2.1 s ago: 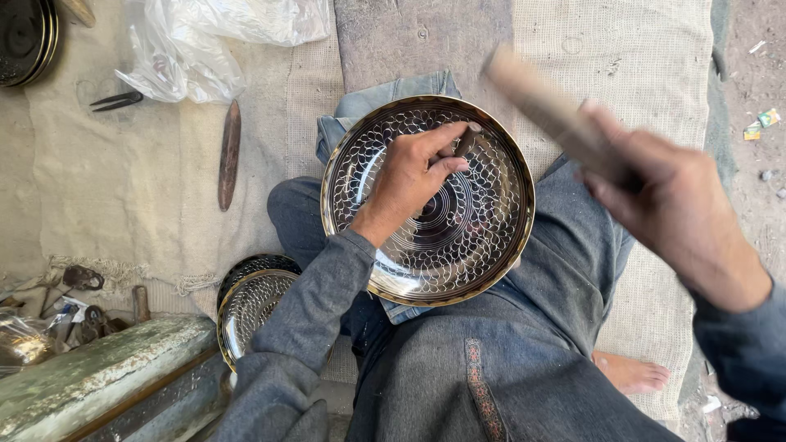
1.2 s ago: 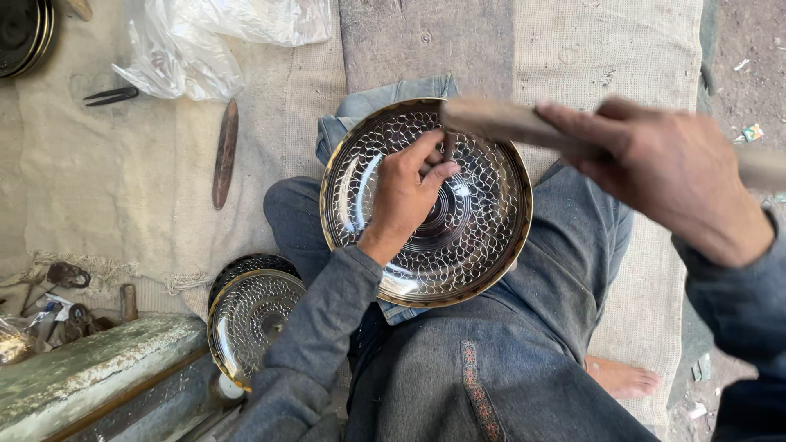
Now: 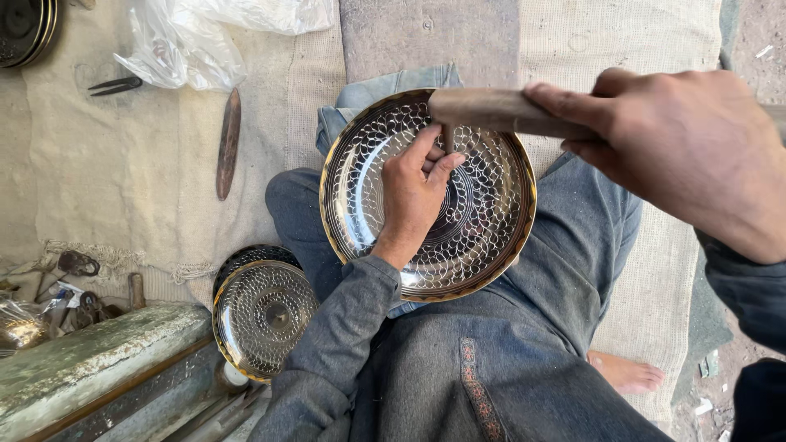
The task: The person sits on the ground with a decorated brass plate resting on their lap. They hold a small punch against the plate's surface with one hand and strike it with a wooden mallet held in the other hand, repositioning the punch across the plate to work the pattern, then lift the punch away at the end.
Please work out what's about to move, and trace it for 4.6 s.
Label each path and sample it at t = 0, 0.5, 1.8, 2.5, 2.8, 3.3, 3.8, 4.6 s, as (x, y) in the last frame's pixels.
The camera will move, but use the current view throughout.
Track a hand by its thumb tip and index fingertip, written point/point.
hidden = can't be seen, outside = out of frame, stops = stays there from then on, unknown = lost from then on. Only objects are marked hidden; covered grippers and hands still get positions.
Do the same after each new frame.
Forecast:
wooden mallet stick: (608, 119) (616, 174) (611, 167) (614, 105) (595, 105) (607, 156) (600, 249) (624, 205)
small metal punch: (447, 140) (483, 152) (472, 150) (432, 153) (446, 150) (476, 152) (500, 183) (494, 175)
left hand: (463, 156)/(452, 129) (484, 171)/(495, 130) (472, 173)/(476, 138) (452, 164)/(435, 148) (461, 165)/(446, 138) (476, 178)/(477, 138) (489, 198)/(514, 173) (488, 192)/(509, 160)
right hand: (570, 143)/(543, 87) (583, 202)/(624, 131) (588, 194)/(580, 131) (565, 110)/(522, 75) (563, 135)/(532, 61) (597, 200)/(601, 124) (571, 271)/(617, 214) (585, 221)/(632, 166)

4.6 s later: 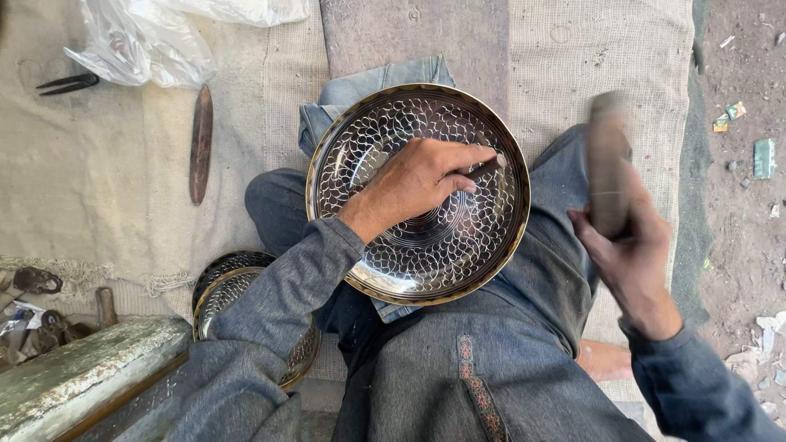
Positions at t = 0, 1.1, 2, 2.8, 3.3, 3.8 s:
wooden mallet stick: (609, 196) (595, 123) (605, 245) (589, 255) (601, 201) (597, 169)
small metal punch: (483, 171) (447, 153) (492, 187) (486, 184) (482, 181) (437, 163)
left hand: (477, 188)/(497, 155) (459, 175)/(451, 141) (483, 202)/(510, 173) (476, 202)/(501, 172) (475, 196)/(496, 171) (450, 184)/(441, 155)
right hand: (572, 213)/(616, 158) (569, 161)/(574, 70) (561, 267)/(617, 221) (555, 272)/(605, 220) (563, 228)/(588, 183) (571, 195)/(543, 135)

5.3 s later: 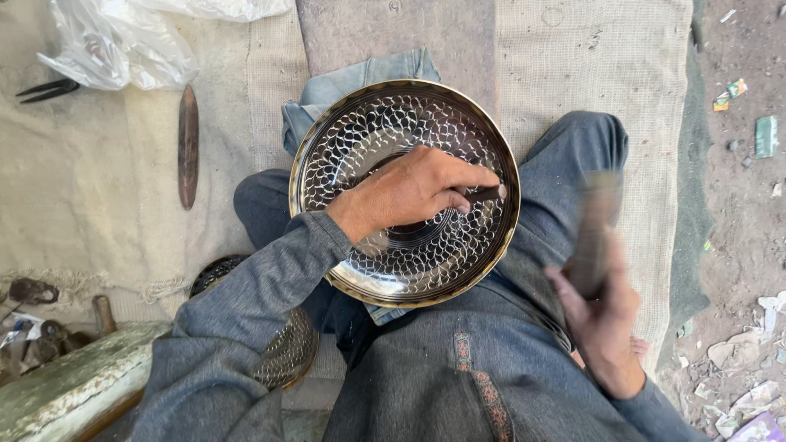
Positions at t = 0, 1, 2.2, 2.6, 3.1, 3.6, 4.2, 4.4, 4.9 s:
wooden mallet stick: (592, 255) (562, 251) (595, 187) (579, 234) (557, 197) (549, 149) (580, 214) (579, 232) (582, 259)
small metal punch: (483, 195) (474, 198) (459, 176) (442, 166) (417, 189) (414, 189) (453, 195) (466, 206) (464, 200)
left hand: (474, 207)/(506, 184) (459, 205)/(496, 190) (457, 201)/(464, 162) (441, 190)/(448, 161) (435, 204)/(419, 175) (434, 201)/(410, 176) (456, 216)/(458, 173) (461, 227)/(479, 189) (462, 220)/(481, 191)
right hand: (550, 276)/(608, 225) (549, 267)/(575, 222) (562, 222)/(603, 136) (567, 267)/(595, 207) (541, 227)/(566, 160) (534, 189)/(498, 107) (575, 259)/(575, 182) (563, 271)/(590, 203) (566, 282)/(597, 228)

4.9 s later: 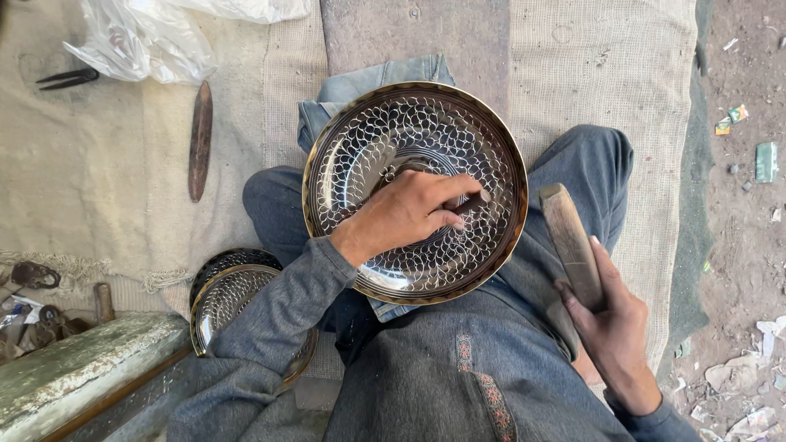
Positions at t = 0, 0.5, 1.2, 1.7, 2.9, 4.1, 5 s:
wooden mallet stick: (583, 270) (597, 201) (573, 168) (552, 158) (551, 284) (589, 188) (576, 192)
small metal punch: (469, 205) (465, 197) (412, 196) (417, 202) (477, 241) (429, 193) (431, 202)
left hand: (466, 224)/(486, 197) (464, 219)/(477, 184) (433, 205)/(412, 186) (434, 212)/(414, 186) (463, 251)/(496, 233) (442, 210)/(434, 179) (442, 217)/(438, 182)
right hand: (566, 293)/(599, 240) (568, 236)/(604, 168) (553, 185)/(506, 145) (535, 202)/(508, 124) (550, 316)/(570, 268) (581, 223)/(561, 168) (573, 233)/(555, 163)

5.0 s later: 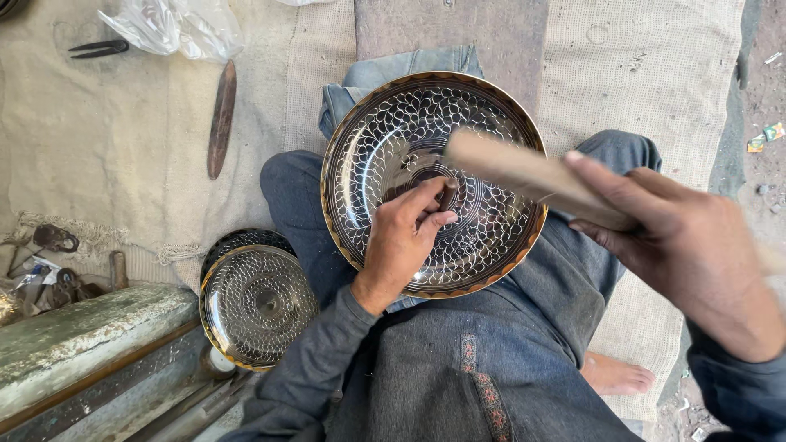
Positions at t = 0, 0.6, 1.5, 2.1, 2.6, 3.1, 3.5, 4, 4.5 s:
wooden mallet stick: (596, 199) (569, 288) (563, 256) (570, 200) (579, 176) (546, 194) (541, 126) (576, 169) (608, 211)
small metal punch: (446, 198) (479, 233) (475, 217) (440, 192) (416, 196) (377, 190) (407, 229) (448, 184) (461, 193)
left hand: (456, 214)/(455, 178) (468, 244)/(496, 226) (464, 231)/(488, 209) (446, 212)/(443, 179) (433, 204)/(419, 186) (397, 196)/(378, 179) (432, 236)/(415, 219) (461, 202)/(449, 164) (469, 213)/(465, 176)
right hand: (589, 241)/(578, 167) (548, 321)/(585, 272) (555, 297)/(573, 239) (566, 240)/(548, 162) (540, 208)/(501, 148) (540, 240)/(552, 164) (542, 184)/(557, 110) (559, 201)/(554, 127) (590, 239)/(569, 178)

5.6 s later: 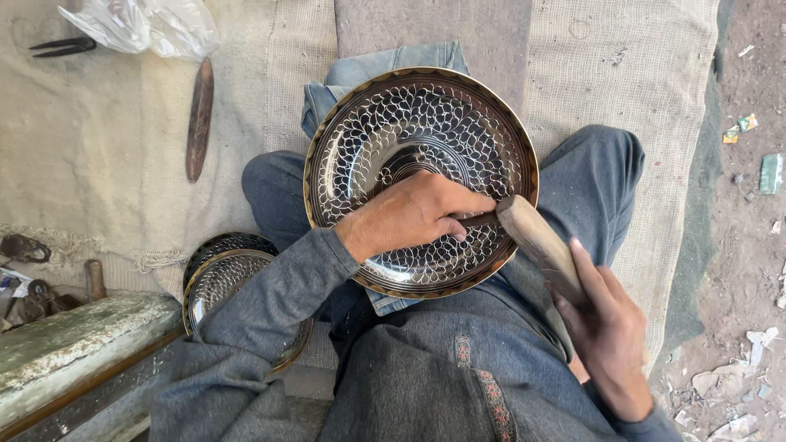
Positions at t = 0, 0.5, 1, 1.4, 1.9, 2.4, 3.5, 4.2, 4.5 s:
wooden mallet stick: (555, 264) (581, 266) (600, 209) (591, 178) (563, 156) (592, 175) (549, 277) (558, 235) (578, 186)
small metal punch: (478, 221) (478, 207) (460, 194) (441, 180) (419, 179) (419, 186) (478, 228) (472, 204) (451, 189)
left hand: (469, 238)/(499, 205) (470, 220)/(499, 194) (458, 216)/(471, 181) (452, 200)/(447, 160) (436, 193)/(417, 166) (437, 199)/(417, 179) (466, 244)/(496, 221) (464, 219)/(485, 195) (453, 211)/(459, 174)
right hand: (556, 302)/(582, 250) (553, 289)/(600, 242) (570, 241)/(620, 178) (558, 205)/(554, 141) (521, 199)/(496, 117) (547, 208)/(515, 144) (541, 312)/(566, 261) (551, 271)/(570, 212) (566, 226)/(586, 156)

